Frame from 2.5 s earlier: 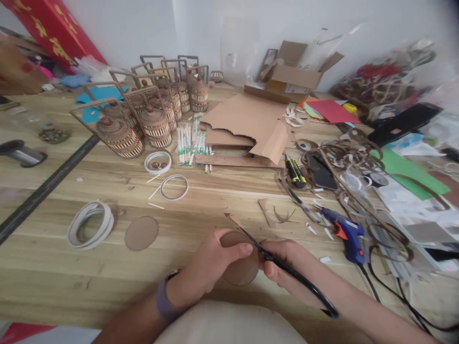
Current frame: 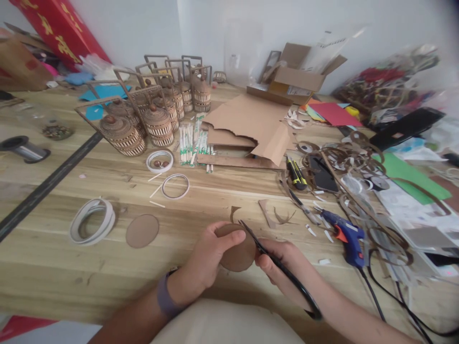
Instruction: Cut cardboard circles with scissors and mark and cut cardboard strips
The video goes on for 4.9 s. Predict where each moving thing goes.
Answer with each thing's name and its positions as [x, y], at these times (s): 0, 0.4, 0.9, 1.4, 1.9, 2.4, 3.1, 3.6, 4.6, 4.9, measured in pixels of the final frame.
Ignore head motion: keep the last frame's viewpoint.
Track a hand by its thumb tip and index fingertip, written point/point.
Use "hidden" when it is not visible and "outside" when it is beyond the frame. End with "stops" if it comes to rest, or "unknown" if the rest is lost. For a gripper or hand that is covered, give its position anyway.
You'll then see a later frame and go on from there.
cardboard circle: [236, 247] [235, 250] [237, 254] [238, 257] [238, 253] [234, 246] [235, 252] [236, 254] [236, 244] [235, 248]
thin curled cardboard trimming: [235, 212] [237, 210] [247, 211] [249, 213] [248, 214] [250, 210] [254, 220] [248, 219] [247, 215] [245, 216]
left hand: [250, 233]/[241, 226] [249, 236]/[240, 230] [253, 241]/[246, 235] [254, 245]/[250, 236] [253, 242]/[245, 233] [250, 234]/[242, 228] [251, 240]/[241, 232] [255, 243]/[246, 235] [251, 231]/[246, 226] [250, 235]/[242, 228]
right hand: [257, 259]/[267, 271] [257, 258]/[265, 271] [261, 262]/[271, 272] [261, 270]/[270, 276] [261, 261]/[273, 273] [258, 258]/[263, 271] [250, 260]/[269, 275] [260, 264]/[273, 276] [256, 254]/[266, 269] [258, 261]/[266, 271]

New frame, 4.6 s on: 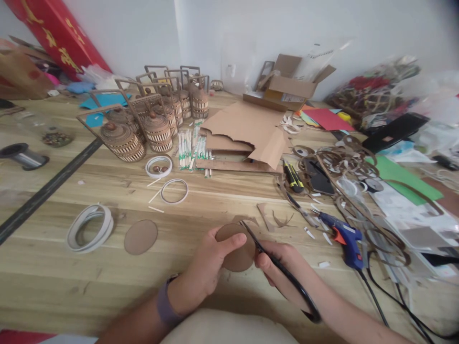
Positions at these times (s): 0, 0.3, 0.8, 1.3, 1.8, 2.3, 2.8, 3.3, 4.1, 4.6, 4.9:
black scissors: [263, 251] [263, 254] [264, 255] [264, 256] [264, 257] [265, 256] [263, 258] [263, 259] [264, 261] [269, 266] [264, 209]
cardboard circle: [235, 247] [235, 252] [236, 254] [238, 259] [239, 261] [238, 256] [239, 261] [238, 263] [239, 269] [239, 270] [205, 235]
thin curled cardboard trimming: [245, 218] [244, 219] [245, 222] [245, 223] [245, 224] [245, 223] [244, 223] [244, 223] [245, 227] [244, 230] [242, 241]
left hand: [249, 234]/[245, 229] [249, 238]/[241, 231] [252, 241]/[246, 236] [254, 247]/[247, 241] [257, 253]/[251, 246] [252, 241]/[244, 235] [251, 247]/[240, 239] [254, 251]/[247, 243] [257, 258]/[252, 249] [257, 258]/[250, 248] [208, 223]/[206, 218]
right hand: [255, 256]/[266, 273] [258, 263]/[265, 275] [253, 262]/[265, 279] [256, 267]/[270, 279] [262, 268]/[273, 279] [255, 265]/[269, 278] [255, 269]/[261, 283] unknown

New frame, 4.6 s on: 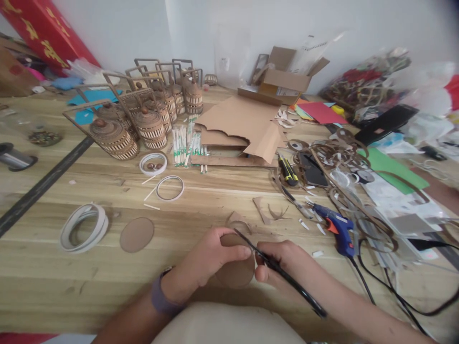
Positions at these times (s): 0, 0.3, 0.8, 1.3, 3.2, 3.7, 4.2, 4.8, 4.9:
black scissors: [264, 257] [260, 203] [217, 194] [218, 197] [216, 202] [216, 202] [216, 202] [213, 200] [214, 199]
cardboard circle: [235, 262] [201, 230] [192, 238] [193, 241] hidden hidden [145, 238] [150, 233] [150, 232]
thin curled cardboard trimming: [240, 224] [238, 235] [238, 235] [238, 235] outside hidden hidden hidden hidden
angular cardboard scrap: [261, 209] [261, 209] [261, 209] [261, 209] outside hidden hidden hidden hidden
left hand: [252, 249]/[246, 240] [204, 218]/[202, 213] [187, 230]/[192, 215] [193, 231]/[196, 217] unknown
right hand: [245, 270]/[267, 273] [245, 211]/[259, 200] [221, 203]/[206, 180] [227, 206]/[205, 184] outside unknown

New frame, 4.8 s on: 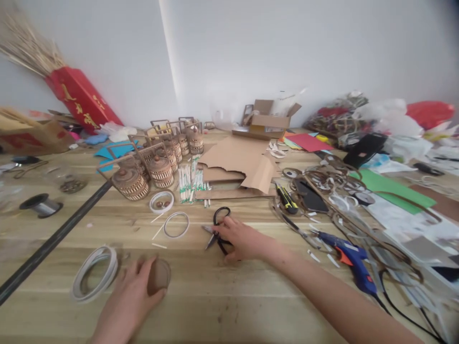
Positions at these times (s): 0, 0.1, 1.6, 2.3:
black scissors: [217, 234] [218, 233] [240, 213] [243, 214]
cardboard circle: [156, 276] [155, 276] [217, 240] [216, 241]
large scallop-edged cardboard sheet: [238, 159] [238, 159] [238, 159] [241, 145]
left hand: [155, 286]/[152, 258] [157, 286]/[153, 259] [217, 228]/[220, 218] [216, 193]/[216, 192]
right hand: [227, 259]/[211, 227] [228, 260]/[212, 225] [245, 229]/[240, 211] [266, 160]/[261, 162]

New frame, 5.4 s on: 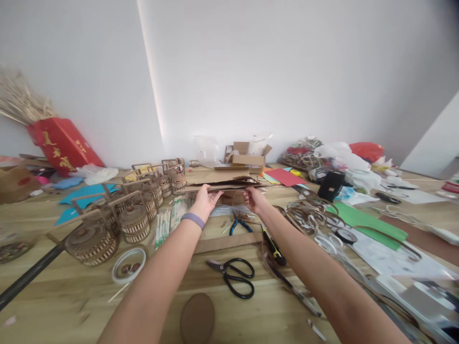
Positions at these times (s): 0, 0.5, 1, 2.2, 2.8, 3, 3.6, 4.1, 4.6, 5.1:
cardboard circle: [197, 319] [197, 319] [197, 319] [197, 309] [205, 309] [186, 282] [156, 293] [142, 299] stops
long cardboard strip: [229, 242] [229, 242] [229, 242] [229, 242] [229, 242] [229, 242] [229, 242] [229, 242] [206, 256] [209, 259]
large scallop-edged cardboard sheet: [226, 183] [225, 176] [226, 178] [223, 197] stops
rectangular cardboard sheet: hidden [239, 195] [245, 197] [257, 282] outside outside outside outside outside outside
left hand: [209, 180]/[212, 182] [208, 174]/[212, 177] [210, 178]/[213, 178] outside/[189, 322] [203, 335]/[203, 300] [187, 307]/[185, 278] [156, 313]/[157, 285] outside/[177, 314] outside outside
right hand: [240, 185]/[239, 187] [223, 200]/[226, 197] [220, 198]/[222, 194] [270, 317]/[253, 312] outside outside outside outside [220, 259]/[211, 248] [210, 267]/[203, 250]

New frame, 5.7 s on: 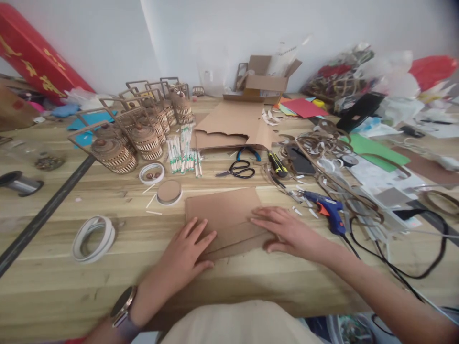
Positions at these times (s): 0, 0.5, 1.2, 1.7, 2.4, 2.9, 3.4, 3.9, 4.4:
long cardboard strip: [233, 235] [232, 226] stops
left hand: [209, 263]/[215, 234] [201, 242]/[206, 222] [195, 241]/[203, 236] [195, 242]/[202, 237] [195, 243]/[203, 238] [194, 244]/[202, 237] [190, 238]/[204, 235] stops
right hand: [261, 247]/[246, 221] [267, 233]/[256, 215] [271, 227]/[260, 222] [271, 225]/[260, 222] [271, 225]/[260, 223] [270, 229]/[259, 222] [273, 225]/[259, 222] stops

